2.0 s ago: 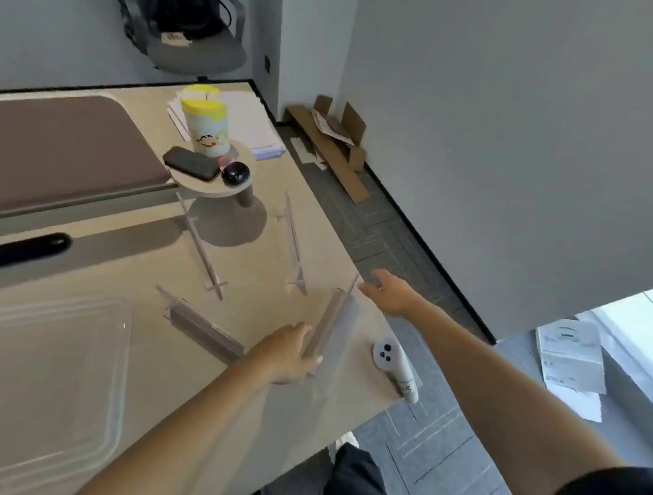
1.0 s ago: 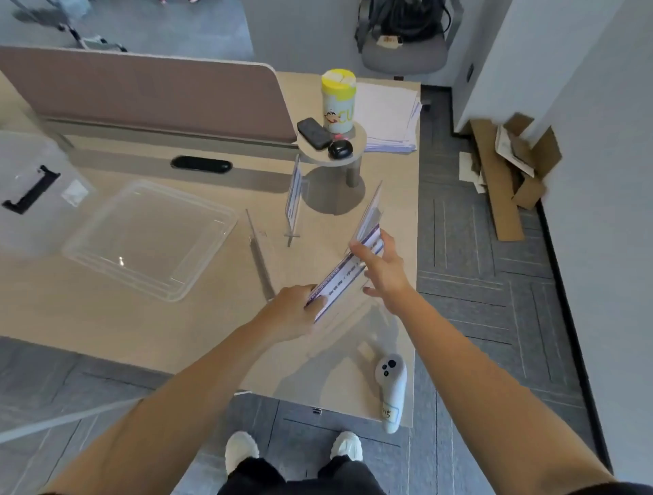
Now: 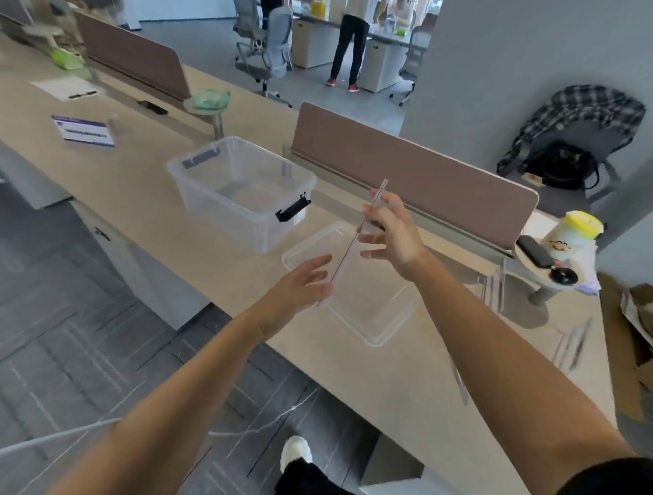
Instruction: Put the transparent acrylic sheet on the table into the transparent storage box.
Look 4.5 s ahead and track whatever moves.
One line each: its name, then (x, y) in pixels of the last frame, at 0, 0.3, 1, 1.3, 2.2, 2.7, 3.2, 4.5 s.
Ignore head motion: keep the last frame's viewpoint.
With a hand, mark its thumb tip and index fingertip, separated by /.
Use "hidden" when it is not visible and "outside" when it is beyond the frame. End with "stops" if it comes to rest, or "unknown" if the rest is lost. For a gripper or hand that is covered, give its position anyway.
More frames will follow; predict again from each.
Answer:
clear acrylic sign holder: (353, 242) (289, 184) (194, 126) (195, 122) (226, 183) (224, 182) (216, 177) (212, 173)
left hand: (337, 289)/(336, 260) (271, 219)/(278, 204) (171, 161)/(183, 135) (178, 156)/(181, 120) (194, 148)/(202, 143) (193, 147)/(200, 141) (194, 154)/(201, 147) (192, 153)/(199, 150)
right hand: (362, 208)/(368, 194) (296, 163)/(299, 158) (204, 102)/(230, 109) (203, 98)/(227, 109) (229, 169)/(234, 171) (211, 183)/(240, 175) (205, 178)/(231, 170) (208, 164)/(230, 165)

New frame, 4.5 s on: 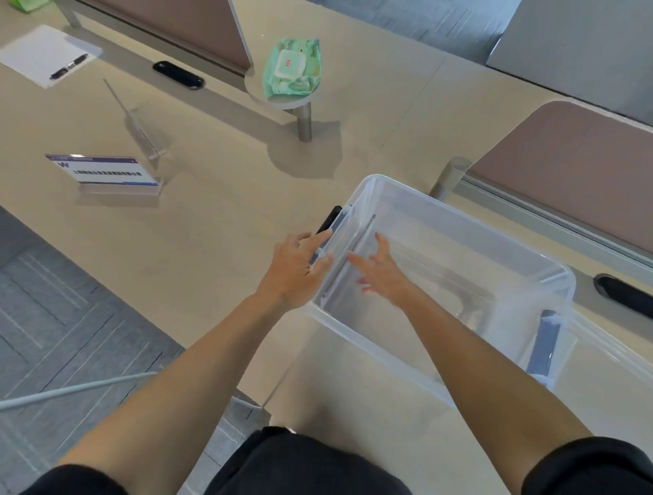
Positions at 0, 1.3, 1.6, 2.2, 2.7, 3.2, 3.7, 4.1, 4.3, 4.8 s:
left hand: (327, 256)/(330, 234) outside outside outside outside outside outside outside outside unknown
right hand: (346, 254)/(370, 232) outside outside outside outside outside outside outside outside unknown

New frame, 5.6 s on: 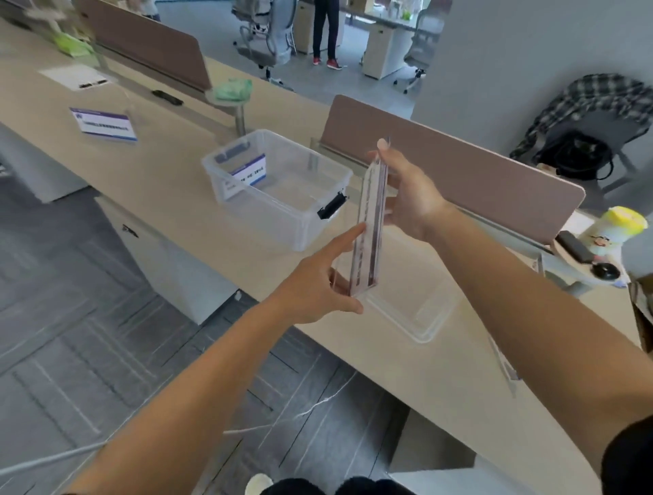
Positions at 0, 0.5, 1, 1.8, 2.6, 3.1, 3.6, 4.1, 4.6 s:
clear acrylic sign holder: (369, 225) (299, 170) (294, 135) (271, 159) (269, 187) (264, 181) (258, 178) stops
left hand: (365, 309)/(369, 224) (298, 236)/(297, 178) (281, 182)/(287, 144) (235, 128)/(246, 138) (239, 140)/(246, 144) (240, 147)/(244, 145) stops
right hand: (376, 145)/(361, 161) (299, 114)/(298, 122) (301, 101)/(297, 103) (275, 131)/(285, 139) (266, 158)/(281, 173) (248, 176)/(273, 166) (241, 172)/(266, 162) stops

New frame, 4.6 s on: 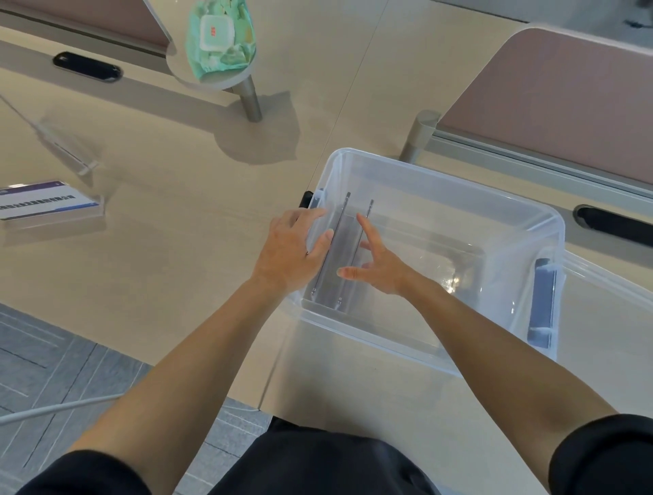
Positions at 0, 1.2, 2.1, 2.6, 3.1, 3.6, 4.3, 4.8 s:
left hand: (325, 231)/(322, 210) outside outside outside outside outside outside outside
right hand: (332, 268)/(354, 211) outside outside outside outside outside outside outside

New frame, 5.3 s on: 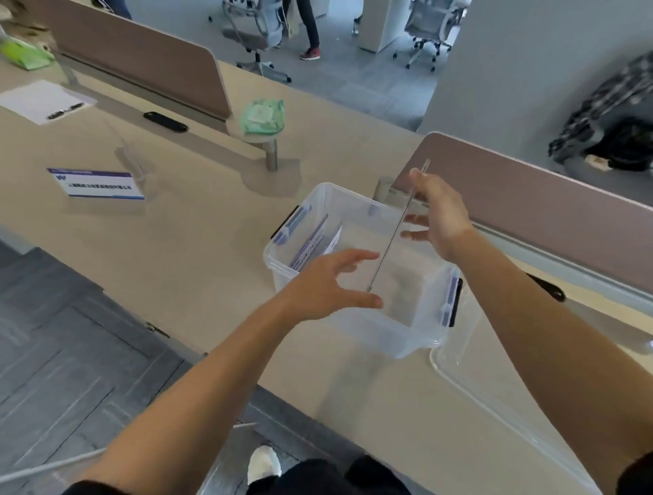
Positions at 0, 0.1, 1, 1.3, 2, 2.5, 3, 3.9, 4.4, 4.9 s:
clear acrylic sign holder: (398, 227) (394, 229) (358, 262) (352, 271) (349, 263) (342, 261) stops
left hand: (385, 304)/(383, 254) (372, 305)/(374, 253) (306, 232)/(310, 208) (302, 229)/(309, 207) (300, 230)/(311, 208) (300, 230)/(310, 207) (299, 230)/(310, 208) (330, 235)/(336, 224) (456, 365)/(463, 367) outside
right hand: (411, 171)/(405, 178) (404, 173)/(399, 178) (359, 233)/(369, 226) (351, 244)/(361, 238) (337, 260)/(356, 240) (329, 258)/(346, 238) (327, 257)/(344, 236) (387, 254)/(391, 255) (521, 457)/(528, 465) outside

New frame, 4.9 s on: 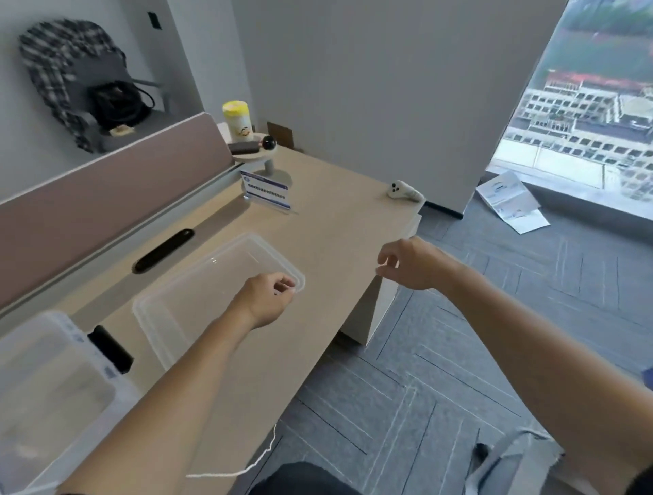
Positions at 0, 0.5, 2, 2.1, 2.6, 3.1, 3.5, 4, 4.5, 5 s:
clear acrylic sign holder: (265, 191) (265, 191) (266, 185) (266, 189) (290, 193) (305, 159) (312, 131) (312, 185) (259, 299) (89, 339)
left hand: (293, 290)/(294, 288) (285, 233)/(288, 234) (288, 186)/(268, 184) (286, 190)/(267, 185) (297, 203)/(291, 202) (318, 173)/(311, 162) (343, 139)/(323, 139) (358, 205)/(330, 176) (332, 315)/(309, 279) (162, 336)/(95, 338)
right hand: (377, 267)/(381, 265) (351, 191)/(355, 193) (255, 167)/(253, 182) (251, 172)/(249, 184) (279, 172)/(278, 178) (297, 134)/(290, 142) (301, 113)/(293, 117) (287, 152)/(278, 157) (202, 271)/(191, 284) (28, 316)/(20, 318)

